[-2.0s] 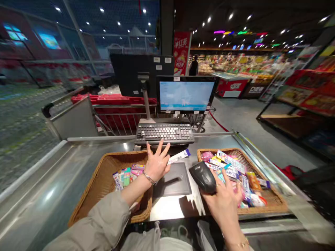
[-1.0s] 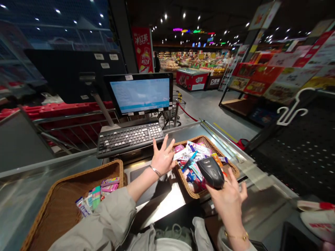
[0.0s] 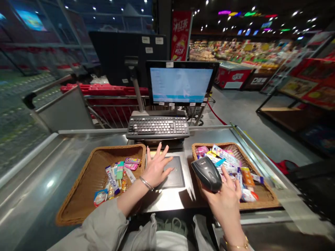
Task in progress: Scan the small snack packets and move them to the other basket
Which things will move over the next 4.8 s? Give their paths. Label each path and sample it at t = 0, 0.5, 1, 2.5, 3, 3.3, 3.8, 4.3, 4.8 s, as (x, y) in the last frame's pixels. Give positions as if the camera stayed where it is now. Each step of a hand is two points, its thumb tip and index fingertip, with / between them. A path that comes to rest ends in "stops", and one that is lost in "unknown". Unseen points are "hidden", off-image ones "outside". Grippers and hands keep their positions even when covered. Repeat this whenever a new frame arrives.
black handheld barcode scanner: (207, 174) (169, 172) (156, 177) (161, 176) (164, 178) (165, 177) (164, 176) stops
white candy stick pack with purple end: (111, 178) (111, 178) (111, 178) (124, 178) (126, 178) (127, 178) (126, 179) (126, 161) (139, 153)
left hand: (171, 168)/(173, 159) (116, 174)/(116, 166) (102, 185)/(106, 175) (117, 176)/(118, 171) (119, 180)/(123, 175) (120, 180)/(123, 178) (119, 177)/(119, 177) (119, 164)/(120, 162) (133, 157)/(132, 156)
right hand: (204, 183)/(205, 180) (168, 182)/(172, 182) (157, 186)/(159, 183) (162, 185)/(164, 182) (165, 186)/(166, 181) (166, 186)/(168, 179) (165, 185)/(167, 181) (165, 183)/(166, 177) (167, 182)/(167, 173)

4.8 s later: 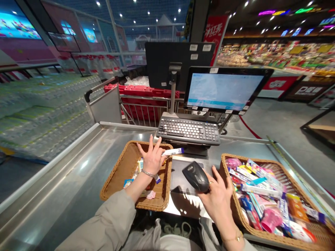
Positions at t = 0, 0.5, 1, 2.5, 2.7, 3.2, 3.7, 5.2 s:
black handheld barcode scanner: (196, 177) (199, 178) (200, 178) (218, 180) (225, 185) (240, 192) (268, 206) (214, 182)
white candy stick pack with purple end: (173, 151) (182, 152) (183, 152) (197, 154) (202, 156) (213, 159) (226, 163) (260, 192)
left hand: (166, 154)/(164, 153) (175, 155)/(172, 155) (175, 155)/(173, 154) (190, 157)/(187, 156) (196, 159)/(194, 157) (208, 163)/(206, 161) (222, 164)/(221, 163) (203, 189)/(205, 162)
right hand: (199, 186)/(199, 177) (204, 188)/(203, 178) (203, 188)/(203, 180) (222, 193)/(222, 183) (229, 197)/(228, 188) (243, 204)/(243, 201) (265, 214)/(274, 204) (220, 194)/(219, 185)

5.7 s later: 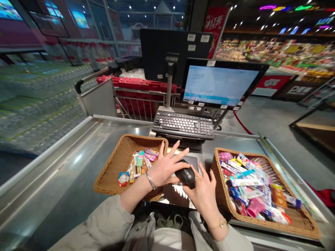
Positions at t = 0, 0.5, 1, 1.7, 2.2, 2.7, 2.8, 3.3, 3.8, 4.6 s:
black handheld barcode scanner: (185, 174) (182, 174) (180, 171) (185, 171) (183, 168) (183, 168) (183, 168) (186, 166) (200, 167) (205, 168)
green, pink and teal snack packet: (140, 158) (140, 158) (140, 158) (140, 158) (141, 155) (139, 155) (139, 154) (157, 150) (182, 150) (190, 151)
left hand: (182, 180)/(189, 166) (178, 180)/(189, 167) (168, 171)/(172, 152) (143, 160)/(137, 156) (138, 163)/(135, 158) (137, 160)/(134, 157) (137, 159)/(135, 156) (152, 156)/(152, 149) (176, 155)/(176, 147) (184, 156)/(186, 148)
right hand: (186, 183)/(187, 176) (186, 181)/(184, 172) (187, 181)/(184, 168) (188, 181)/(189, 172) (189, 178)/(188, 168) (189, 179)/(189, 170) (189, 178)/(189, 169) (192, 178)/(192, 170) (206, 181)/(206, 171) (211, 182)/(211, 170)

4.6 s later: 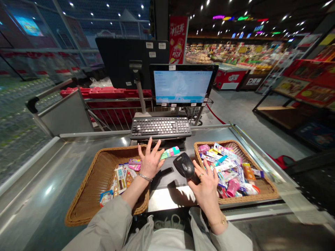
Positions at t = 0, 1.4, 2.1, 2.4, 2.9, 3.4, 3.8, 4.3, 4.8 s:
black handheld barcode scanner: (184, 166) (189, 166) (198, 167) (202, 168) (212, 171) (244, 180) (252, 182) (209, 166) (177, 166)
green, pink and teal snack packet: (170, 153) (172, 152) (179, 152) (183, 151) (192, 152) (213, 155) (218, 157) (232, 176) (232, 176)
left hand: (164, 159)/(165, 151) (166, 159)/(167, 151) (173, 157)/(174, 149) (178, 157)/(178, 148) (188, 157)/(189, 149) (208, 160)/(211, 152) (225, 164)/(224, 148) (176, 158)/(176, 146) (137, 169)/(136, 158)
right hand: (191, 178)/(190, 167) (194, 178)/(193, 168) (204, 180)/(203, 171) (207, 180)/(207, 173) (216, 182)/(218, 177) (245, 193)/(246, 190) (251, 194)/(253, 192) (213, 180)/(212, 173) (182, 178)/(182, 171)

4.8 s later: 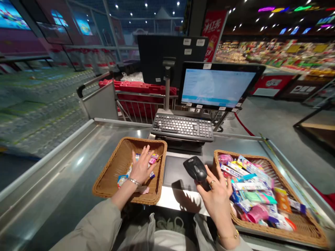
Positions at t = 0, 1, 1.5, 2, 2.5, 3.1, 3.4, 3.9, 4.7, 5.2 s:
black handheld barcode scanner: (195, 169) (176, 170) (179, 170) (178, 171) (177, 170) (185, 169) (192, 169) (197, 171) (195, 173) (195, 173)
flat white snack pack with yellow and brown stripes: (138, 167) (138, 167) (138, 167) (133, 172) (133, 166) (152, 154) (168, 154) (181, 154) stops
left hand: (154, 162)/(154, 152) (135, 165)/(141, 161) (137, 162)/(140, 163) (130, 166)/(133, 165) (131, 167)/(133, 161) (147, 156)/(148, 148) (162, 157)/(161, 149) (173, 157)/(174, 149) (174, 158)/(174, 149) (174, 155)/(176, 148)
right hand: (199, 183)/(199, 175) (179, 180)/(180, 174) (182, 182)/(182, 176) (182, 182)/(182, 176) (180, 181)/(181, 174) (189, 182)/(190, 172) (196, 183)/(196, 174) (203, 185)/(202, 176) (201, 187)/(200, 178) (201, 188)/(200, 179)

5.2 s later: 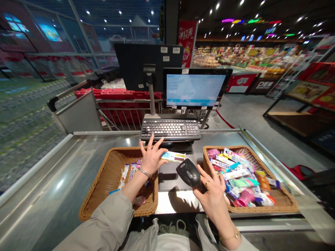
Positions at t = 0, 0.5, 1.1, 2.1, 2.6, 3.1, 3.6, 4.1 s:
black handheld barcode scanner: (188, 173) (190, 172) (203, 172) (241, 180) (268, 188) (262, 183) (229, 172) (189, 169)
flat white snack pack with yellow and brown stripes: (174, 157) (179, 156) (185, 156) (206, 159) (220, 161) (242, 159) stops
right hand: (196, 185)/(194, 177) (197, 185)/(195, 174) (209, 185)/(208, 174) (244, 193)/(245, 186) (267, 201)/(270, 198) (260, 196)/(264, 192) (231, 185)/(231, 179) (193, 181)/(193, 174)

